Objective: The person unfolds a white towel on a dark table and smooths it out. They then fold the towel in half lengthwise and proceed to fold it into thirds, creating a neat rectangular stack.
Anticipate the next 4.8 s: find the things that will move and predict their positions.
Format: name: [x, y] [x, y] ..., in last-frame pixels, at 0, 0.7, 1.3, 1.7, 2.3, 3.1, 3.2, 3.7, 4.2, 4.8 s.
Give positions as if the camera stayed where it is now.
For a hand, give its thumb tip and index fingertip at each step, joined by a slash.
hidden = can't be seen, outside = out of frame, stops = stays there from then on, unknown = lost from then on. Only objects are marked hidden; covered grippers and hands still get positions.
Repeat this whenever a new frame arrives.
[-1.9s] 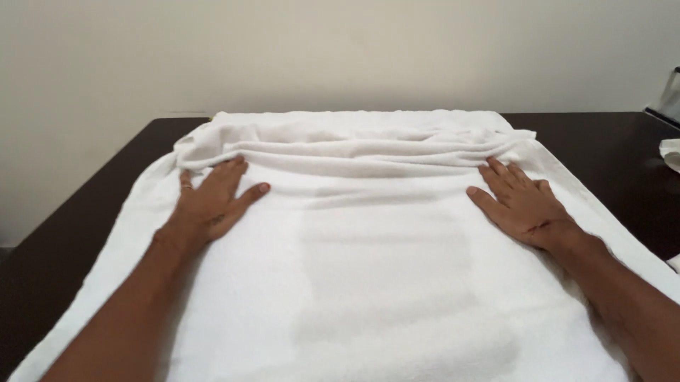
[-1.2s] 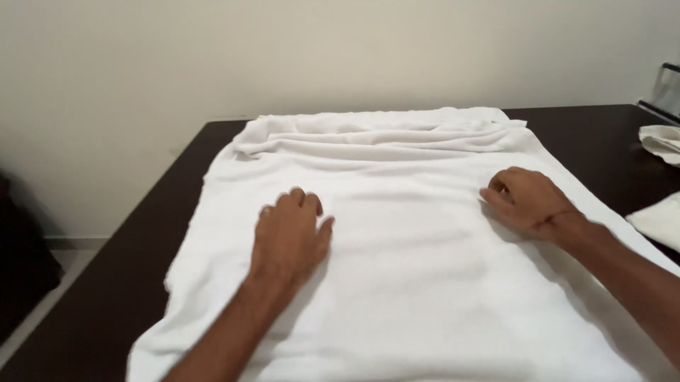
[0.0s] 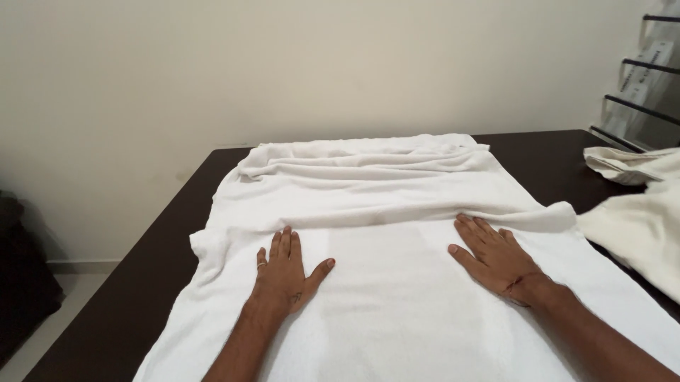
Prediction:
white towel: [382, 249] [372, 222] [373, 232] [370, 233] [370, 233] [373, 241] [375, 245] [374, 268] [376, 293] [395, 316]
left hand: [333, 263]/[290, 235] [312, 212]/[292, 195] [256, 229]/[239, 216] [295, 239]/[278, 221] [299, 237]/[294, 214] [355, 240]/[324, 218] [345, 247]/[319, 220] [279, 281]/[269, 261] [345, 365]/[315, 306] outside/[394, 357]
right hand: [451, 250]/[460, 220] [435, 213]/[445, 192] [501, 216]/[519, 198] [441, 222]/[448, 203] [424, 217]/[429, 196] [404, 241]/[410, 218] [419, 247]/[422, 221] [459, 269]/[465, 282] outside/[413, 312] outside/[424, 345]

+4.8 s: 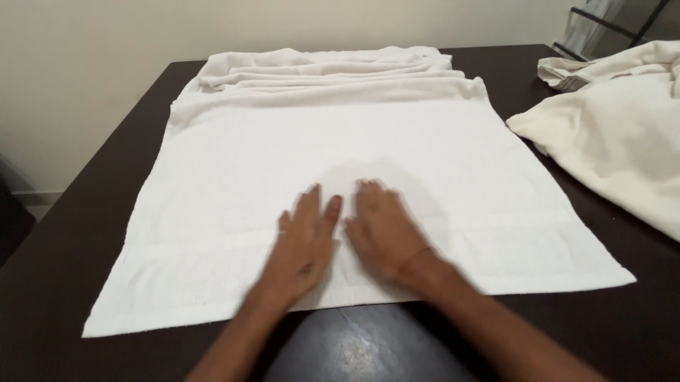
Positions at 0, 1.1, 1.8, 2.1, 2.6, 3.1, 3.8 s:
white towel: [335, 164] [331, 167] [329, 167] [325, 167] [335, 191] [333, 200] [329, 197]
left hand: [334, 232]/[333, 193] [193, 249]/[160, 220] [201, 321]/[214, 282] [167, 302]/[186, 279] [184, 322]/[188, 323] [173, 346]/[166, 357] [263, 207]/[255, 193]
right hand: [348, 217]/[358, 188] [501, 226]/[516, 193] [458, 292]/[449, 260] [482, 272]/[463, 244] [492, 307]/[487, 294] [554, 346]/[568, 333] [407, 209]/[412, 194]

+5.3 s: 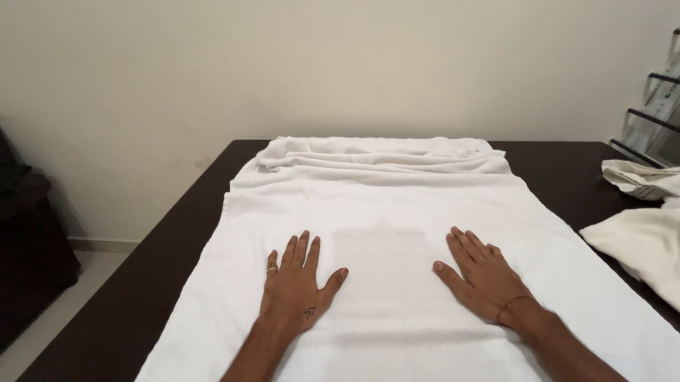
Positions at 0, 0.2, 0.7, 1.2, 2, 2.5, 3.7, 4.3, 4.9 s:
white towel: [382, 260] [379, 260] [389, 265] [393, 264] [389, 254] [382, 251] [389, 271] [388, 255] [380, 233]
left hand: [345, 273]/[311, 243] [342, 283]/[309, 249] [340, 292]/[308, 278] [354, 266]/[362, 235] [390, 268]/[354, 234] [328, 245]/[291, 225] [288, 285]/[259, 257] [362, 224]/[342, 196] [342, 197]/[335, 204]
right hand: [437, 268]/[452, 237] [440, 274]/[456, 242] [449, 292]/[464, 259] [445, 291]/[468, 238] [443, 290]/[464, 250] [444, 291]/[462, 252] [452, 297]/[469, 258] [423, 224]/[434, 200] [422, 199]/[430, 207]

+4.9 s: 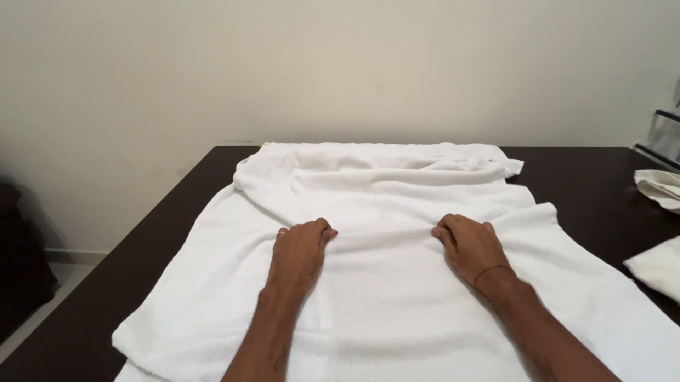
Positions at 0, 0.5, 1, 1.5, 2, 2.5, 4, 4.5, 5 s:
white towel: [382, 274] [385, 267] [385, 269] [386, 264] [388, 265] [385, 254] [364, 229] [366, 229] [375, 227]
left hand: [335, 231]/[326, 238] [332, 246]/[310, 250] [338, 247]/[311, 254] [341, 231]/[299, 209] [307, 227]/[285, 256] [305, 241]/[282, 231] [310, 170]/[303, 153] [357, 219]/[325, 211] [357, 187]/[327, 166]
right hand: [433, 229]/[443, 238] [438, 240]/[455, 239] [443, 241]/[453, 230] [453, 227]/[472, 225] [474, 230]/[495, 239] [458, 217]/[474, 190] [412, 172]/[428, 157] [420, 195]/[442, 171] [418, 183]/[439, 164]

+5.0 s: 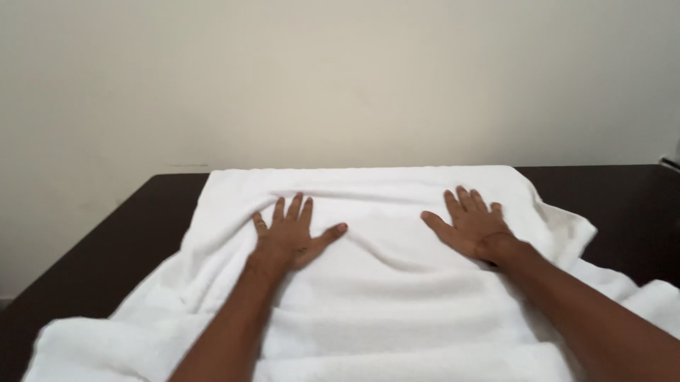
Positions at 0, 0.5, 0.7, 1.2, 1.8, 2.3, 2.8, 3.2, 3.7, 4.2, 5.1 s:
white towel: [372, 281] [373, 276] [372, 281] [386, 313] [395, 323] [393, 310] [410, 350] [403, 371] [400, 341] [406, 359] outside
left hand: [346, 232]/[306, 200] [353, 255]/[311, 225] [360, 278]/[311, 237] [355, 283]/[308, 247] [374, 335]/[318, 284] [365, 285]/[317, 247] outside/[310, 343] outside [336, 375]/[273, 311] outside/[228, 354] outside
right hand: [426, 219]/[450, 192] [464, 241]/[493, 234] [459, 263]/[489, 229] [497, 268]/[507, 238] [486, 317]/[512, 268] [490, 274]/[504, 244] outside/[550, 363] outside/[549, 345] [486, 341]/[505, 287] [566, 356]/[567, 308] outside

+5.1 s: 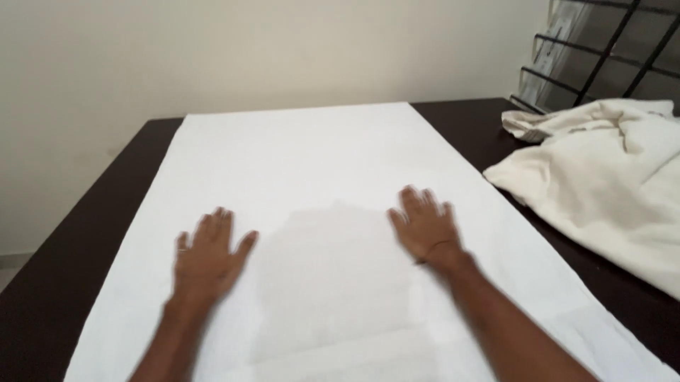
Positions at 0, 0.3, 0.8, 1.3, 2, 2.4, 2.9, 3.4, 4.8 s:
left hand: [254, 236]/[225, 213] [214, 253]/[192, 234] [309, 299]/[272, 259] [200, 326]/[170, 305] [292, 367]/[248, 311] [315, 361]/[284, 311] outside/[183, 333] outside/[158, 361] outside
right hand: [390, 215]/[405, 191] [442, 212]/[450, 212] [375, 282]/[382, 242] [500, 258]/[508, 247] [432, 334]/[433, 277] [379, 368]/[379, 304] [467, 345]/[458, 288] [526, 320]/[533, 276] [534, 312]/[537, 301]

